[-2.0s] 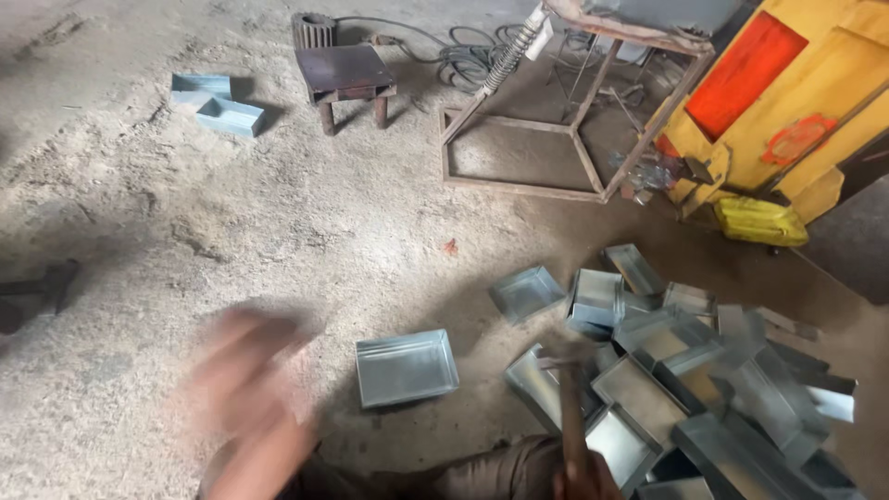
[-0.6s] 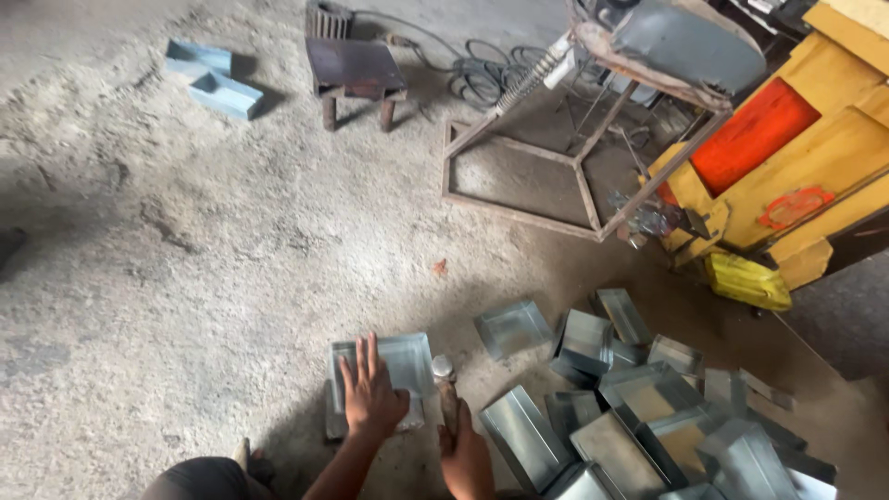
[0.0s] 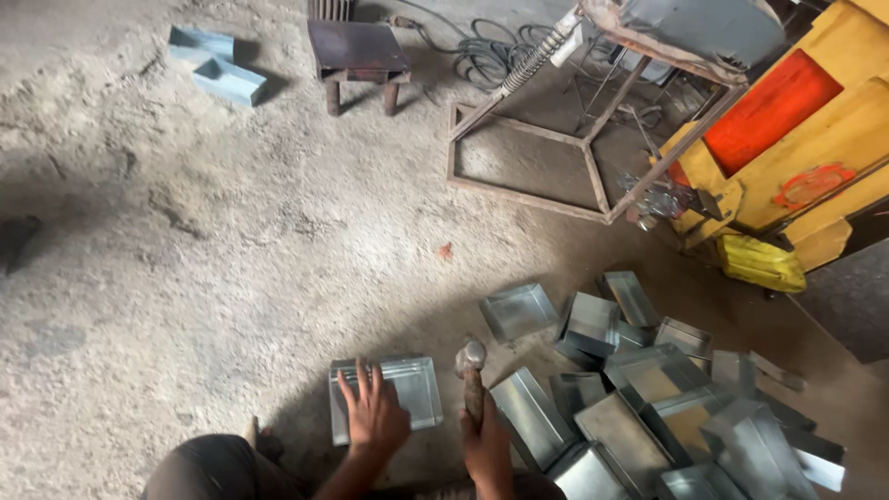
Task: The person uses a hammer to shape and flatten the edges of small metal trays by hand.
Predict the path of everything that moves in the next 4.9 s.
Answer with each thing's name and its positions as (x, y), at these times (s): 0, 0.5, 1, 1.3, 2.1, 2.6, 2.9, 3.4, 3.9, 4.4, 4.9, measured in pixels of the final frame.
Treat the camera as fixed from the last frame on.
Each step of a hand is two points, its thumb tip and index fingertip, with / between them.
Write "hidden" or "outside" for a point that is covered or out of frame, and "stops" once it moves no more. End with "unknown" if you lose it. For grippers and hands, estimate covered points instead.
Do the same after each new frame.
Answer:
hammer with wooden handle: (472, 385) (484, 385) (461, 383) (465, 389) (482, 398) (495, 393) (470, 370) (478, 394) (407, 396) (449, 390) (483, 386)
small rectangular metal tray: (386, 399) (386, 380) (391, 355) (389, 357) (388, 393) (377, 372) (379, 376) (408, 375) (403, 383) (409, 380) (406, 388)
left hand: (392, 414)/(379, 384) (401, 402)/(398, 348) (410, 372)/(396, 317) (409, 374)/(395, 321) (379, 366)/(376, 352) (380, 376)/(377, 353) (375, 368)/(375, 346) (349, 392)/(342, 369) (348, 405)/(341, 377) (359, 398)/(346, 370) (354, 407)/(341, 377)
right hand: (462, 408)/(480, 385) (473, 411)/(487, 391) (460, 411)/(474, 382) (457, 419)/(471, 398) (472, 422)/(482, 401) (480, 421)/(496, 387) (463, 399)/(470, 380) (455, 410)/(477, 388) (399, 423)/(423, 388) (436, 418)/(462, 388) (474, 417)/(476, 408)

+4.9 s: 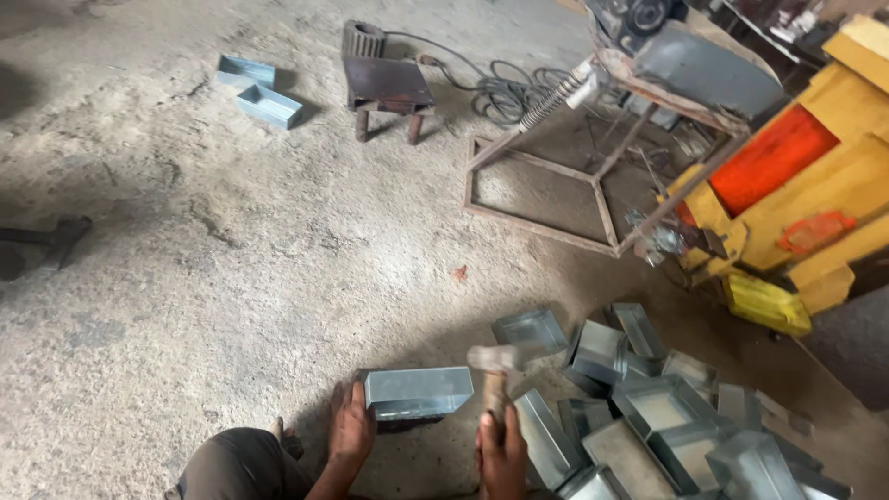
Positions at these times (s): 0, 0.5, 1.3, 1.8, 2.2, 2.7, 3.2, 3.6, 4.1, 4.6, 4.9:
hammer with wooden handle: (495, 389) (434, 382) (529, 400) (477, 387) (511, 398) (445, 388) (400, 396) (431, 387) (506, 371) (486, 378) (481, 373)
small rectangular metal tray: (418, 392) (420, 384) (389, 375) (391, 386) (400, 385) (422, 379) (423, 383) (418, 379) (403, 381) stops
left hand: (368, 408)/(356, 378) (367, 401)/(359, 372) (428, 396)/(411, 343) (400, 381)/(390, 366) (358, 393)/(348, 354) (364, 400)/(367, 386) (362, 405)/(357, 382) (370, 404)/(362, 378) (400, 367)/(403, 349) (402, 371)/(407, 357) (390, 381)/(393, 359)
right hand: (486, 418)/(487, 411) (423, 417)/(444, 388) (511, 425)/(519, 412) (468, 411)/(482, 388) (496, 430)/(504, 401) (431, 410)/(446, 396) (399, 434)/(416, 405) (424, 420)/(441, 396) (500, 415)/(523, 370) (477, 412)/(497, 371) (478, 409)/(494, 365)

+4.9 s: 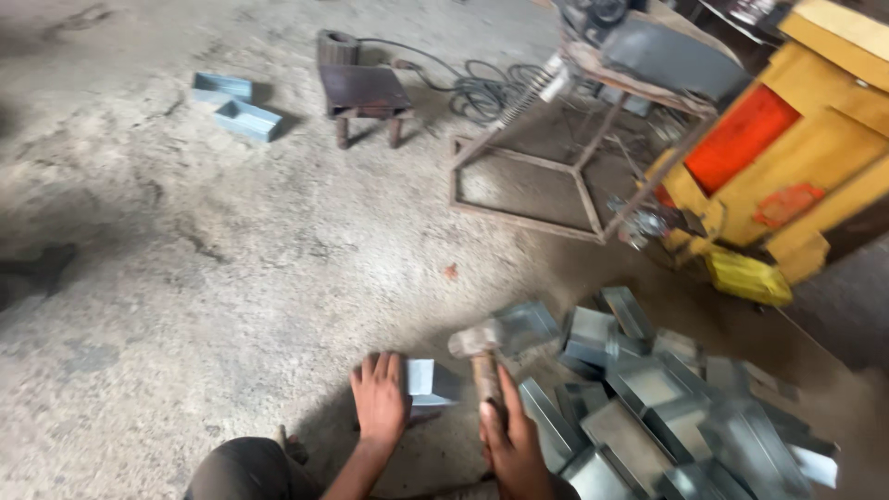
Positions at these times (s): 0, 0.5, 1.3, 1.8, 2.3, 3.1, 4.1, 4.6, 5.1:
hammer with wooden handle: (485, 372) (424, 366) (410, 394) (444, 396) (510, 395) (463, 348) (481, 371) (460, 380) (488, 385)
small rectangular metal tray: (414, 383) (427, 385) (432, 381) (424, 383) (384, 382) (443, 386) (392, 395) (391, 392) (392, 383)
left hand: (396, 384)/(398, 362) (387, 404)/(381, 383) (377, 396)/(377, 382) (372, 387)/(361, 367) (435, 388)/(419, 356) (416, 409)/(402, 382) (403, 381)/(404, 362) stops
right hand: (484, 407)/(498, 364) (413, 393)/(440, 345) (409, 429)/(420, 390) (445, 435)/(462, 395) (504, 433)/(527, 395) (467, 404)/(488, 351) (479, 409)/(495, 371) (461, 411)/(478, 379) (479, 418)/(502, 385)

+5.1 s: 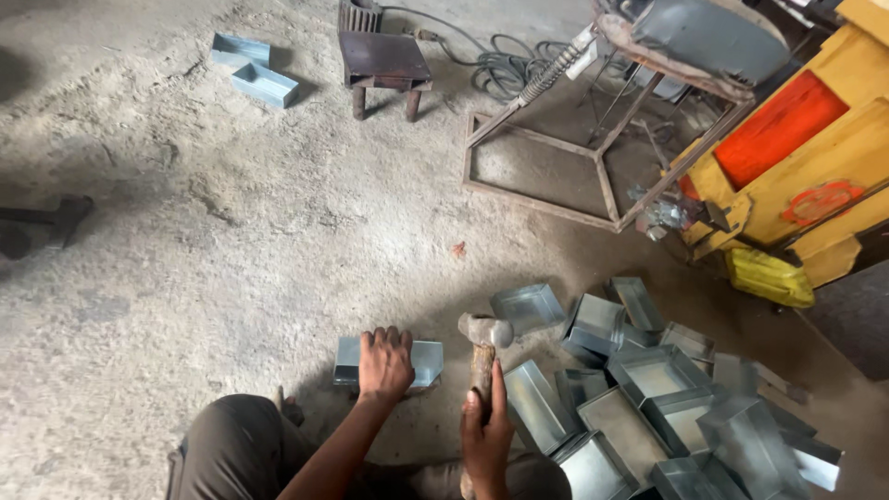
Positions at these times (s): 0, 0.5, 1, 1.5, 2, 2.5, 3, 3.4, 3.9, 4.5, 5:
hammer with wooden handle: (482, 365) (474, 379) (459, 375) (406, 370) (448, 349) (469, 343) (477, 340) (468, 334) (409, 346) (410, 351) (444, 346)
small rectangular metal tray: (389, 362) (387, 367) (393, 368) (422, 351) (412, 347) (405, 358) (410, 355) (424, 359) (427, 358) (413, 341) (401, 355)
left hand: (399, 356)/(400, 345) (399, 360)/(400, 344) (382, 364)/(392, 329) (369, 376)/(362, 352) (369, 357)/(367, 327) (393, 342)/(399, 325) (381, 365)/(376, 330) (374, 378)/(374, 350) (375, 369)/(373, 352) (359, 351)/(360, 326) (389, 340)/(391, 325)
right hand: (472, 397)/(496, 366) (467, 406)/(485, 377) (449, 407)/(472, 370) (408, 391)/(434, 356) (436, 392)/(460, 350) (462, 382)/(478, 339) (474, 385)/(495, 337) (427, 357)/(480, 330) (408, 386)/(422, 347) (406, 390)/(424, 354) (445, 378)/(466, 343)

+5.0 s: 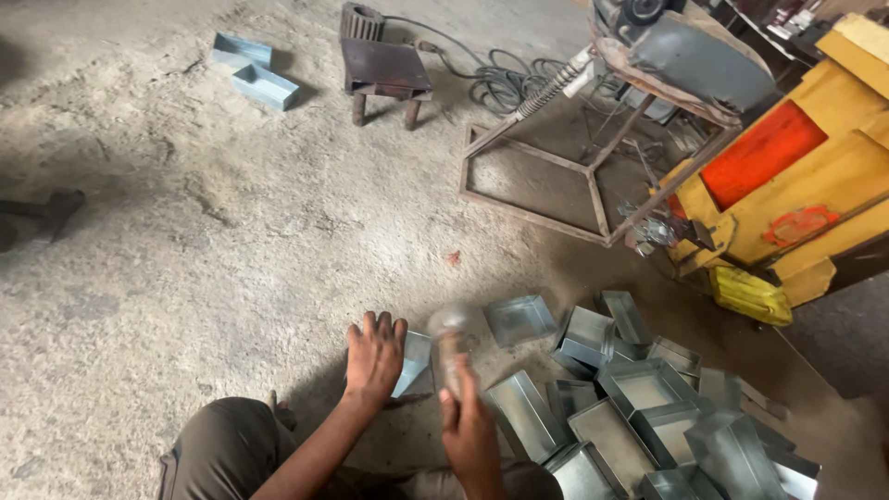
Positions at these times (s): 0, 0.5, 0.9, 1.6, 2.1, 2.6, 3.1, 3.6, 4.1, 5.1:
hammer with wooden handle: (450, 356) (465, 375) (487, 378) (522, 328) (460, 334) (420, 355) (490, 344) (458, 372) (482, 344) (477, 359)
small rectangular metal tray: (403, 361) (393, 364) (380, 369) (430, 349) (424, 365) (427, 362) (376, 356) (379, 362) (425, 362) (376, 370)
left hand: (391, 345)/(394, 330) (363, 352)/(367, 319) (375, 355)/(377, 347) (396, 368)/(389, 352) (390, 386)/(385, 372) (389, 380)/(387, 367) (387, 360)/(387, 339) (384, 351)/(386, 343) (390, 379)/(384, 358) (378, 368)/(380, 347)
right hand: (450, 388)/(472, 353) (456, 408)/(475, 381) (479, 406)/(498, 379) (489, 369)/(534, 337) (453, 384)/(474, 347) (419, 395)/(429, 357) (481, 386)/(502, 354) (453, 400)/(467, 371) (474, 399)/(500, 355) (475, 398)/(491, 365)

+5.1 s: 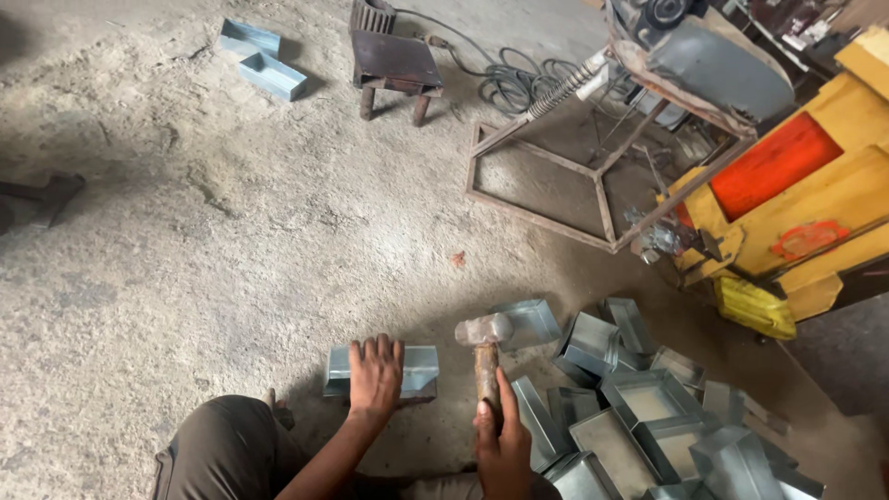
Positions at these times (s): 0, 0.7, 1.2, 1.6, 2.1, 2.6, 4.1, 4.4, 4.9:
hammer with wooden handle: (486, 365) (466, 385) (454, 391) (465, 391) (464, 390) (447, 398) (456, 410) (491, 381) (493, 389)
small rectangular metal tray: (382, 372) (397, 372) (392, 368) (387, 370) (379, 359) (277, 95) stops
small rectangular metal tray: (533, 419) (533, 419) (533, 419) (533, 419) (533, 419) (533, 419) (421, 376) (417, 343) (410, 341)
left hand: (384, 369)/(387, 349) (390, 366)/(397, 352) (386, 360)/(391, 346) (387, 364)/(391, 340) (359, 339)/(350, 359) (370, 257)/(346, 251) (413, 380)/(386, 344) (416, 339)/(392, 301) (410, 340)/(391, 305)
right hand: (483, 406)/(500, 373) (459, 417)/(474, 387) (457, 417)/(470, 384) (463, 412)/(476, 382) (460, 405)/(471, 387) (435, 408)/(442, 388) (447, 425)/(466, 404) (484, 412)/(506, 384) (484, 413)/(505, 386)

